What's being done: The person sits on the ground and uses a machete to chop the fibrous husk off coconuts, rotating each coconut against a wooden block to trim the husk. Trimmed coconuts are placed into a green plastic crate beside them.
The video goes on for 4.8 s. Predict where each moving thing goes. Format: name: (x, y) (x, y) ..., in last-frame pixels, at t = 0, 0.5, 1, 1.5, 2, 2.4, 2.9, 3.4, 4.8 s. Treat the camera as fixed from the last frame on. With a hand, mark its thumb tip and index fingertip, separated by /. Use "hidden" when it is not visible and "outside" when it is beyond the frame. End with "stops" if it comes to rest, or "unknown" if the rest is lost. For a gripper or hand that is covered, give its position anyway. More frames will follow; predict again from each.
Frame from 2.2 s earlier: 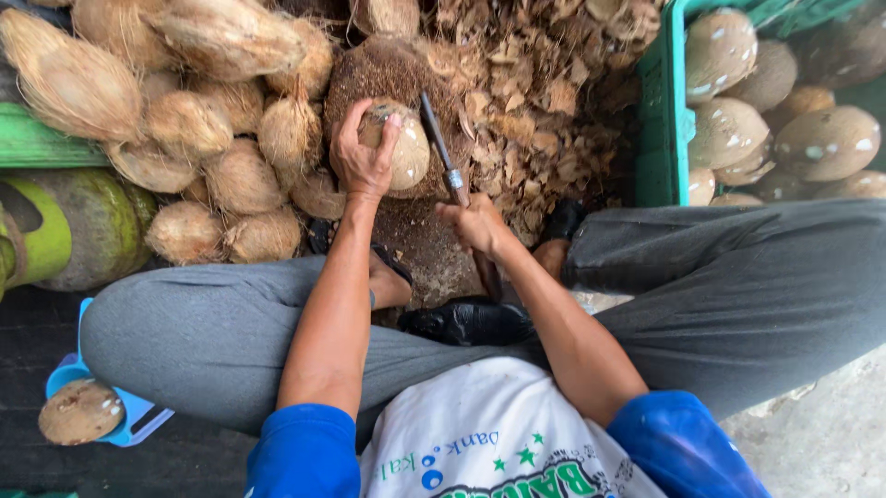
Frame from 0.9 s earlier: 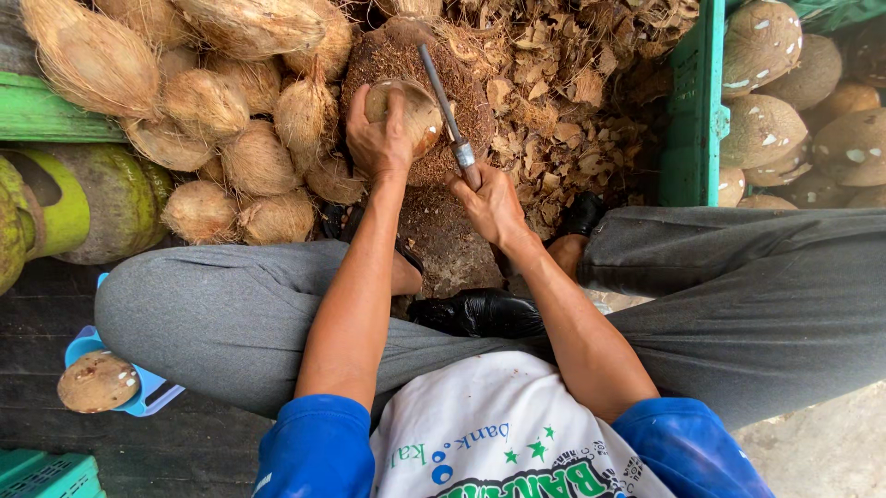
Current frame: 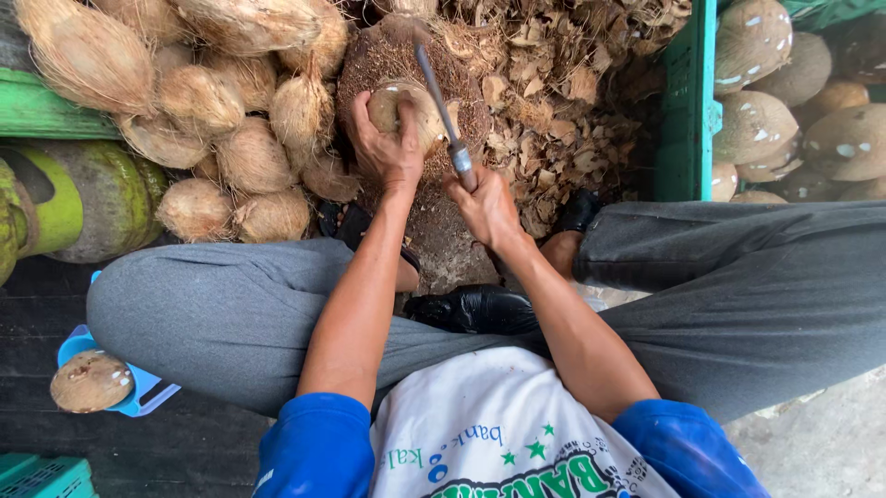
machete with wooden handle: (460, 158) (481, 139) (471, 148) (463, 153) (466, 139) (471, 147) (458, 157) (458, 153) (468, 156)
left hand: (410, 97)/(372, 90) (418, 107)/(378, 82) (398, 102)/(368, 79) (394, 96)/(363, 88) (390, 73)/(395, 92) (410, 79)/(384, 78) (371, 78)/(376, 97) (376, 83)/(376, 100) (387, 85)/(382, 96)
right hand: (454, 182)/(455, 190) (463, 170)/(473, 186) (458, 179)/(458, 185) (452, 181)/(461, 183) (453, 162)/(466, 171) (455, 167)/(460, 182) (451, 175)/(458, 189) (444, 170)/(461, 187) (451, 177)/(452, 186)

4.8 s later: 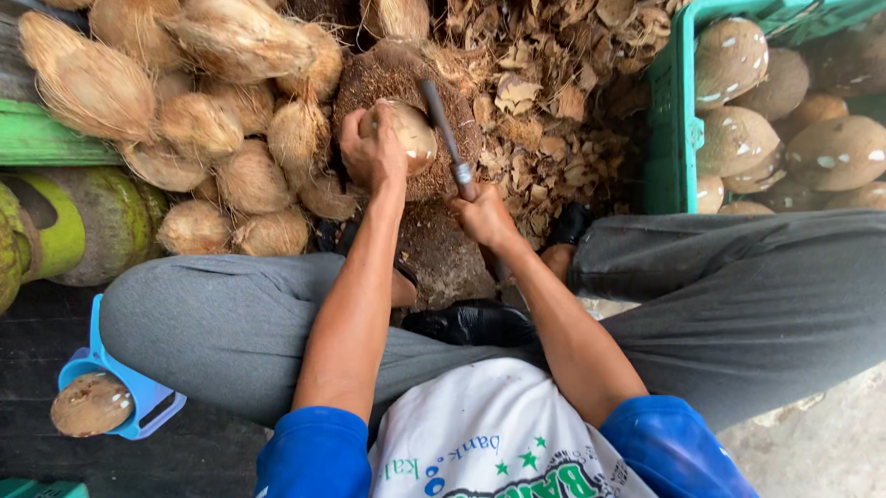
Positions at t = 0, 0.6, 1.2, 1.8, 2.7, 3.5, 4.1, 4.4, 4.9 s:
machete with wooden handle: (462, 173) (476, 150) (463, 152) (460, 168) (465, 161) (462, 167) (459, 171) (461, 162) (469, 139)
smooth trimmed coconut with white spots: (397, 140) (396, 139) (395, 140) (399, 143) (400, 144) (399, 142) (397, 142) (395, 142) (366, 143)
left hand: (382, 106)/(378, 116) (409, 121)/(368, 103) (388, 116)/(374, 99) (395, 122)/(377, 107) (397, 125)/(381, 102) (399, 124)/(383, 105) (401, 117)/(381, 97) (421, 134)/(368, 103) (385, 163)/(324, 110)
right hand: (446, 193)/(448, 202) (453, 169)/(470, 190) (444, 177)/(465, 199) (442, 186)/(463, 204) (453, 193)/(464, 206) (456, 191)/(453, 195) (455, 190)/(460, 201) (449, 187)/(465, 202) (451, 171)/(467, 188)

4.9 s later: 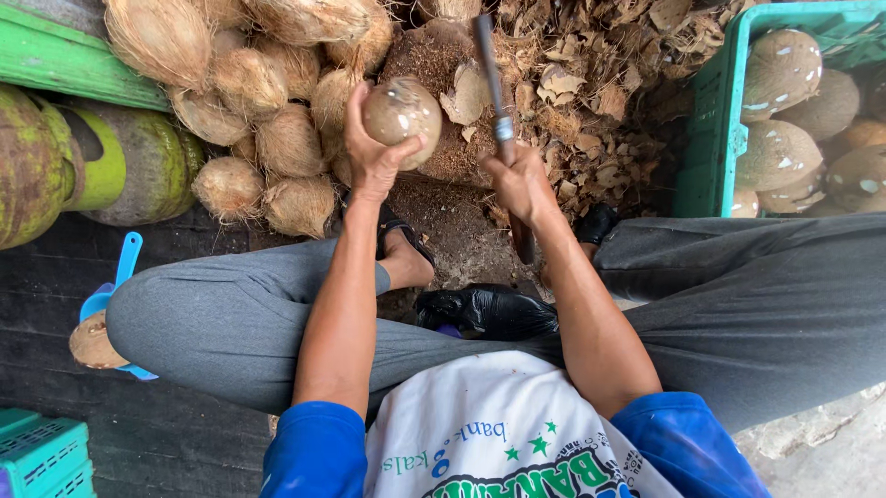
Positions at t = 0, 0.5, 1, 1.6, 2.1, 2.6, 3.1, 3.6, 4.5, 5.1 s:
machete with wooden handle: (504, 129) (574, 111) (489, 154) (472, 161) (506, 137) (474, 153) (472, 156) (475, 166) (471, 221) (476, 264)
smooth trimmed coconut with white spots: (401, 122) (423, 120) (433, 112) (438, 114) (416, 124) (407, 106) (799, 98) hidden hidden hidden
left hand: (418, 143)/(365, 85) (448, 156)/(417, 78) (419, 68)/(422, 63) (421, 74)/(424, 69) (416, 104)/(400, 89) (414, 87)/(377, 80) (857, 110)/(813, 38) (778, 138)/(770, 110) outside unknown
right hand: (482, 159)/(495, 178) (543, 132)/(544, 154) (474, 170)/(484, 187) (475, 181)/(472, 186) (487, 156)/(502, 180) (460, 173)/(482, 190) (452, 167)/(469, 187) (454, 177)/(473, 195) (448, 227)/(456, 247) (449, 267)/(457, 292)

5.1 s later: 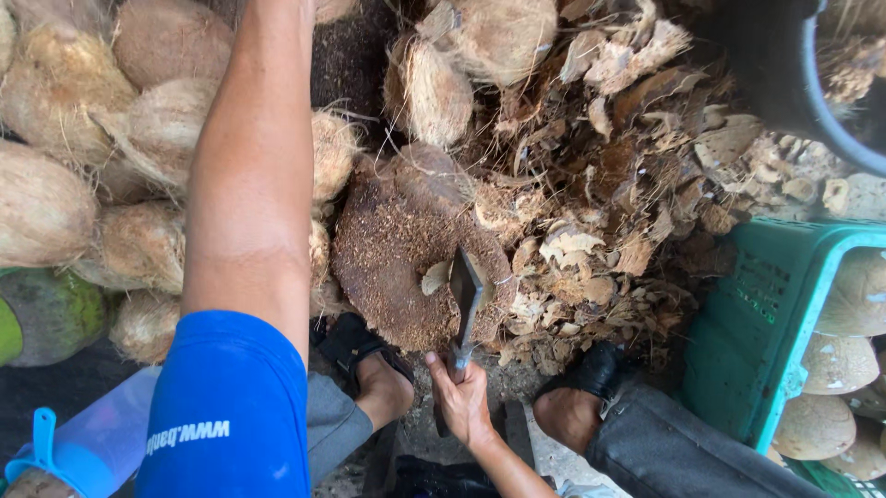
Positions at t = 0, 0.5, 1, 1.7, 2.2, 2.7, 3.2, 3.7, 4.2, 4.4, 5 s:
machete with wooden handle: (461, 353) (464, 290) (446, 251) (520, 241) (601, 286) (568, 281) (501, 280) (491, 264) (498, 262) (513, 254) (517, 265)
brown fibrous coconut: hidden outside (255, 169) (417, 194) (425, 196) (424, 201) (419, 202) (414, 204) (418, 216) (418, 205) (415, 194)
right hand: (431, 357)/(439, 386) (436, 300)/(443, 320) (438, 290)/(436, 282) (497, 262)/(510, 254) (544, 302)/(545, 307) (522, 292)/(525, 293) (471, 282)/(479, 294) (458, 276)/(473, 288) (467, 276)/(478, 291) (486, 274)/(498, 292) (487, 281)/(502, 298)

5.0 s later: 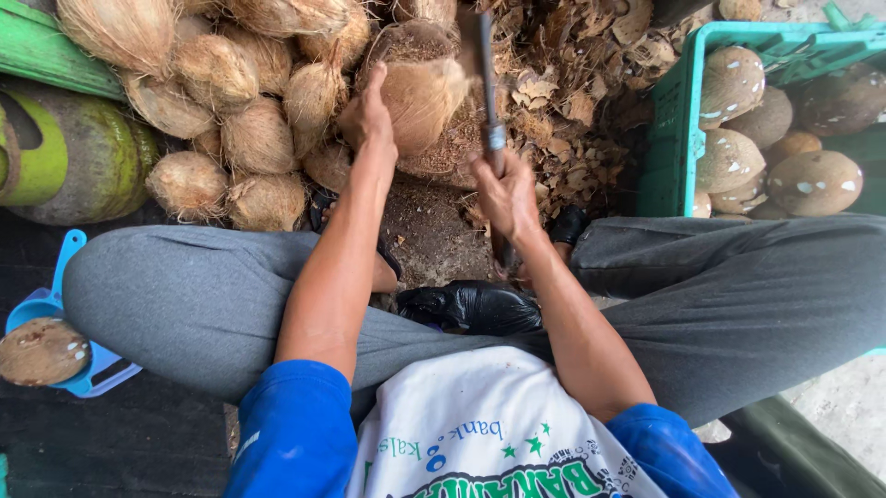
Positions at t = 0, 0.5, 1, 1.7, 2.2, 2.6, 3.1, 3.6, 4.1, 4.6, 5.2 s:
machete with wooden handle: (496, 137) (488, 136) (503, 129) (513, 120) (484, 151) (480, 160) (474, 163) (475, 163) (474, 162) (508, 125) (481, 135)
brown fibrous coconut: (410, 105) (408, 107) (414, 108) (409, 113) (411, 110) (417, 115) (404, 110) (406, 112) (406, 113) (407, 111) (387, 114)
left hand: (382, 55)/(382, 91) (387, 61)/(366, 79) (399, 68)/(370, 77) (384, 59)/(392, 85) (405, 55)/(390, 82) (425, 65)/(412, 83) (395, 53)/(391, 75) (394, 56)/(392, 75) (406, 59)/(387, 69) (409, 74)/(364, 84) (375, 76)/(355, 84)
right hand: (472, 153)/(485, 174) (467, 156)/(483, 178) (480, 149)/(488, 172) (478, 143)/(490, 173) (465, 173)/(475, 191) (459, 186)/(465, 196) (453, 183)/(457, 194) (456, 182)/(457, 194) (454, 181)/(457, 190) (481, 147)/(489, 168) (463, 157)/(482, 176)

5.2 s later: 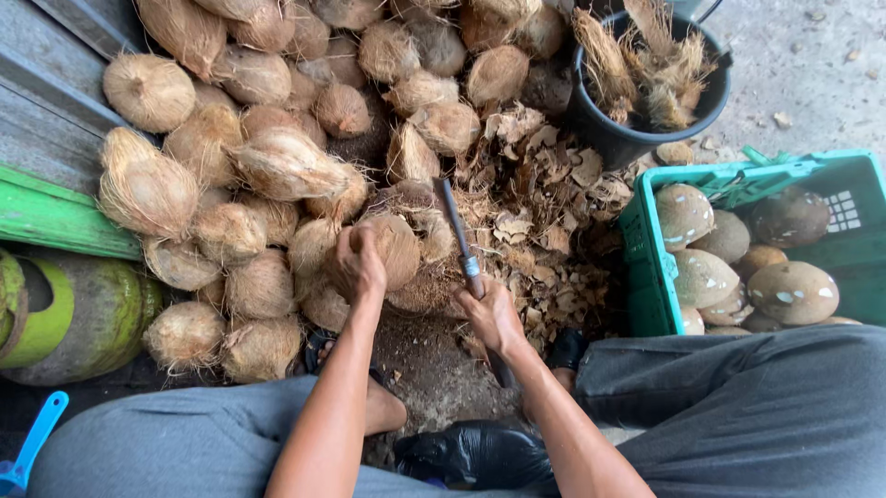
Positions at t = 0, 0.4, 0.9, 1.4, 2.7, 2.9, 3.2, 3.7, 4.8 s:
machete with wooden handle: (471, 267) (502, 259) (498, 270) (498, 270) (528, 219) (487, 275) (511, 252) (529, 267) (474, 282)
brown fibrous coconut: (382, 253) (379, 257) (382, 260) (378, 251) (414, 253) stops
tuft of coconut husk fibre: (435, 235) (435, 235) (451, 212) (675, 71) stops
left hand: (371, 223)/(354, 230) (381, 237)/(358, 236) (390, 248)/(365, 222) (373, 217)/(343, 215) (410, 223)/(395, 238) (402, 217)/(397, 237) (383, 223)/(397, 253) (394, 222)/(401, 252) (397, 221)/(400, 248)
right hand: (455, 288)/(476, 304) (490, 289)/(504, 286) (443, 265)/(419, 246) (513, 294)/(516, 291) (514, 257)/(513, 249) (479, 301)/(481, 308) (494, 286)/(498, 292) (501, 292)/(499, 297) (471, 311)/(471, 319)

